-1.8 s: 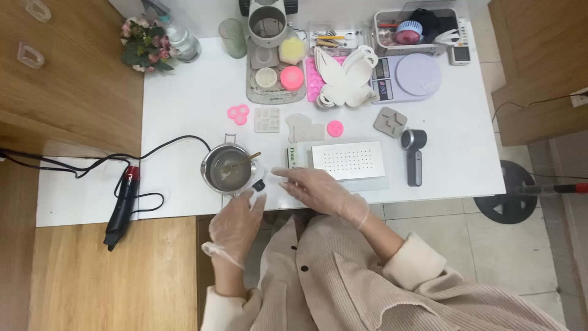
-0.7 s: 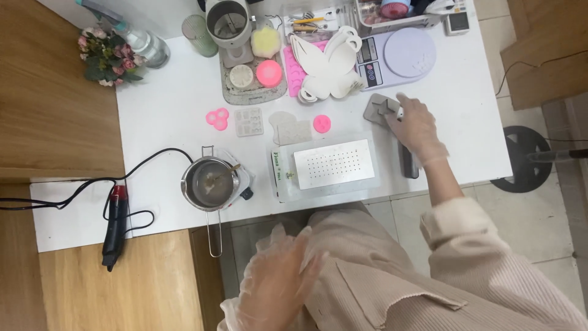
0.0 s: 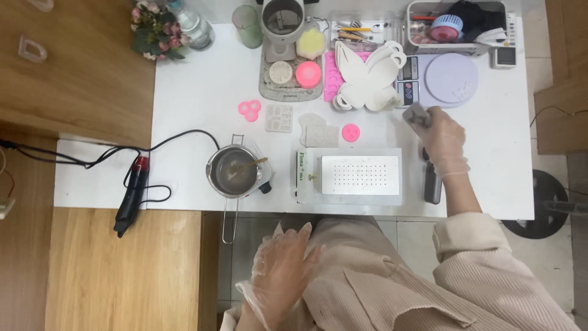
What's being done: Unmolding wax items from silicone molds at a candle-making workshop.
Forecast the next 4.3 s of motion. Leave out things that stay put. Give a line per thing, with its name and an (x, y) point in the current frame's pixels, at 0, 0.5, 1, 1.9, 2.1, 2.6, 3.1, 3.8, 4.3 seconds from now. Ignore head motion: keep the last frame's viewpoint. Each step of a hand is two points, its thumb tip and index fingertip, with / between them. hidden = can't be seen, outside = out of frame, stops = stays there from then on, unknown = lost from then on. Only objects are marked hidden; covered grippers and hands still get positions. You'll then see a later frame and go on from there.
gray star silicone mold: (416, 117) (344, 175) (335, 177) (338, 183) stops
gold stirring spoon: (251, 164) (251, 164) (251, 164) (251, 164) (251, 164) (251, 164) (251, 164) (251, 164) (251, 179)
left hand: (320, 250)/(306, 228) (305, 252)/(290, 232) (293, 250)/(277, 236) (273, 236)/(252, 207) (274, 232)/(258, 206) (271, 232)/(270, 210) (274, 235)/(276, 213) (270, 235)/(267, 210) (221, 237)/(206, 225)
right hand: (412, 123)/(427, 117) (343, 176)/(348, 159) (341, 169)/(351, 149) (278, 229)/(285, 236) (282, 228)/(283, 235) (284, 225)/(284, 231) (289, 231)/(289, 233) (289, 232)/(288, 230) (261, 175)/(268, 162)

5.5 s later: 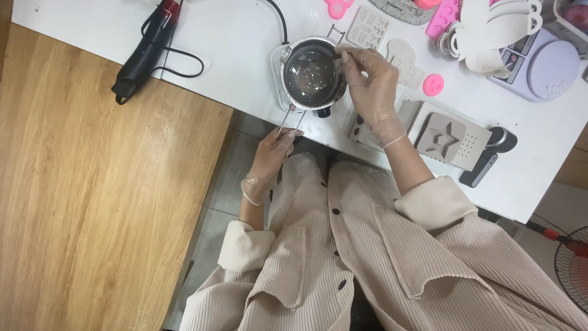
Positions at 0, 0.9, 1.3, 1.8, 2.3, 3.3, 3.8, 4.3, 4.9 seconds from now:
white multi-cavity silicone mold: (367, 28) (367, 28) (367, 33) (370, 24) outside outside outside outside outside
gold stirring spoon: (331, 63) (337, 51) stops
left hand: (294, 133)/(301, 135) (293, 129)/(291, 129) (257, 114)/(233, 102) (292, 100)/(274, 83) (357, 78)/(347, 51) (584, 132)/(551, 155) (586, 129)/(560, 131) (587, 132)/(565, 135) outside/(575, 143)
right hand: (344, 57)/(339, 50) (391, 33)/(391, 33) (377, 26)/(387, 40) (358, 21)/(377, 28) outside outside outside outside (576, 169)/outside

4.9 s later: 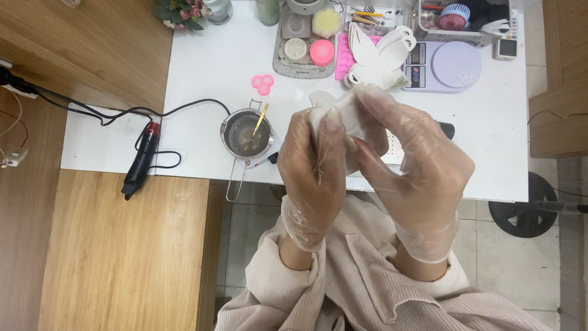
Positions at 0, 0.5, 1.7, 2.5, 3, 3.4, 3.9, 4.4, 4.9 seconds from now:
white multi-cavity silicone mold: (342, 131) (347, 132) (359, 142) (361, 133) (353, 140) (355, 137) (355, 138) (353, 132) (368, 116)
small white wax piece: hidden hidden (368, 114) (505, 81) (467, 89) (468, 86) (464, 85) hidden hidden
left hand: (334, 119)/(339, 124) (341, 119)/(340, 124) (336, 114)/(340, 136) (350, 99)/(359, 111) (345, 101)/(348, 118) (348, 99)/(352, 117) (347, 102)/(352, 118) (329, 108)/(342, 107) (322, 107)/(351, 110)
right hand: (348, 138)/(378, 94) (360, 131)/(379, 85) (365, 128)/(375, 90) (499, 83)/(510, 72) (464, 92)/(469, 87) (464, 92)/(472, 83) (462, 95)/(466, 85) (457, 80)/(460, 63) (392, 107)/(394, 90)

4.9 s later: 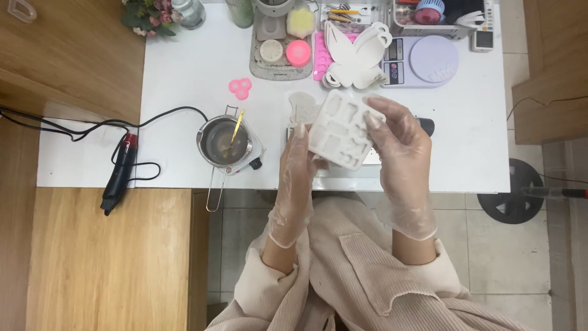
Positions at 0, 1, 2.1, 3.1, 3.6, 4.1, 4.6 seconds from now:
white multi-cavity silicone mold: (345, 130) (325, 136) (309, 129) (322, 129) (326, 132) (330, 136) (336, 141)
small white wax piece: hidden hidden hidden hidden hidden (341, 143) (358, 137)
left hand: (298, 125)/(329, 123) (302, 135)/(315, 121) (308, 134)/(313, 124) (302, 134)/(316, 124) (307, 141)/(320, 129) (307, 138)/(325, 126) (314, 136)/(333, 128)
right hand: (369, 121)/(370, 102) (342, 130)/(353, 103) (323, 140)/(334, 116) (322, 159)/(322, 137) (322, 156)/(321, 130) (340, 144)/(350, 117) (355, 139)/(375, 115)

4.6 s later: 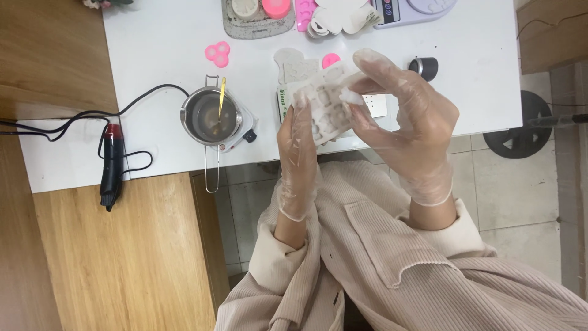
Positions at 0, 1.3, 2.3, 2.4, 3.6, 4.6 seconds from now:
white multi-cavity silicone mold: (326, 104) (296, 137) (215, 186) (226, 181) (245, 175) (199, 171)
small white wax piece: (351, 96) (346, 92) hidden hidden (420, 40) hidden
left hand: (301, 103)/(321, 90) (265, 138)/(289, 121) (213, 193)/(192, 185) (198, 186)/(212, 174) (217, 172)/(232, 165) (167, 198)/(184, 169)
right hand: (347, 99)/(369, 64) (349, 105)/(357, 67) (309, 85)/(301, 67) (394, 42)/(400, 22) (413, 37)/(419, 28) (214, 125)/(218, 114)

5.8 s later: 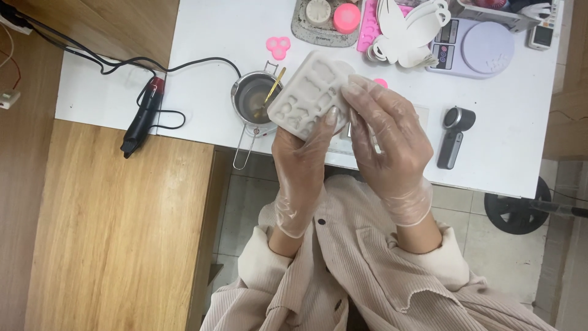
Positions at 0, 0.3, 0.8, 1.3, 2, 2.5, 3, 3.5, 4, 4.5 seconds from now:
white multi-cavity silicone mold: (310, 97) (308, 100) (315, 99) (321, 100) (335, 105) (336, 104) (331, 102) (333, 105) (335, 106) (333, 113)
small white wax figure: hidden hidden hidden hidden hidden (371, 105) (361, 110) (374, 104) (373, 102) (376, 111)
left hand: (331, 114)/(323, 91) (334, 117)/(326, 94) (345, 121)/(336, 97) (341, 119)/(328, 99) (349, 125)/(333, 102) (348, 120)/(338, 100) (342, 115)/(338, 97) (349, 119)/(340, 103) (349, 119)/(342, 100) (347, 128)/(338, 108)
right hand: (351, 110)/(352, 88) (348, 114)/(361, 83) (357, 115)/(380, 76) (358, 106)/(375, 75) (365, 126)/(376, 72) (383, 115)/(386, 87) (368, 127)/(380, 91) (377, 116)/(384, 92) (373, 116)/(384, 92) (374, 116)/(388, 102)

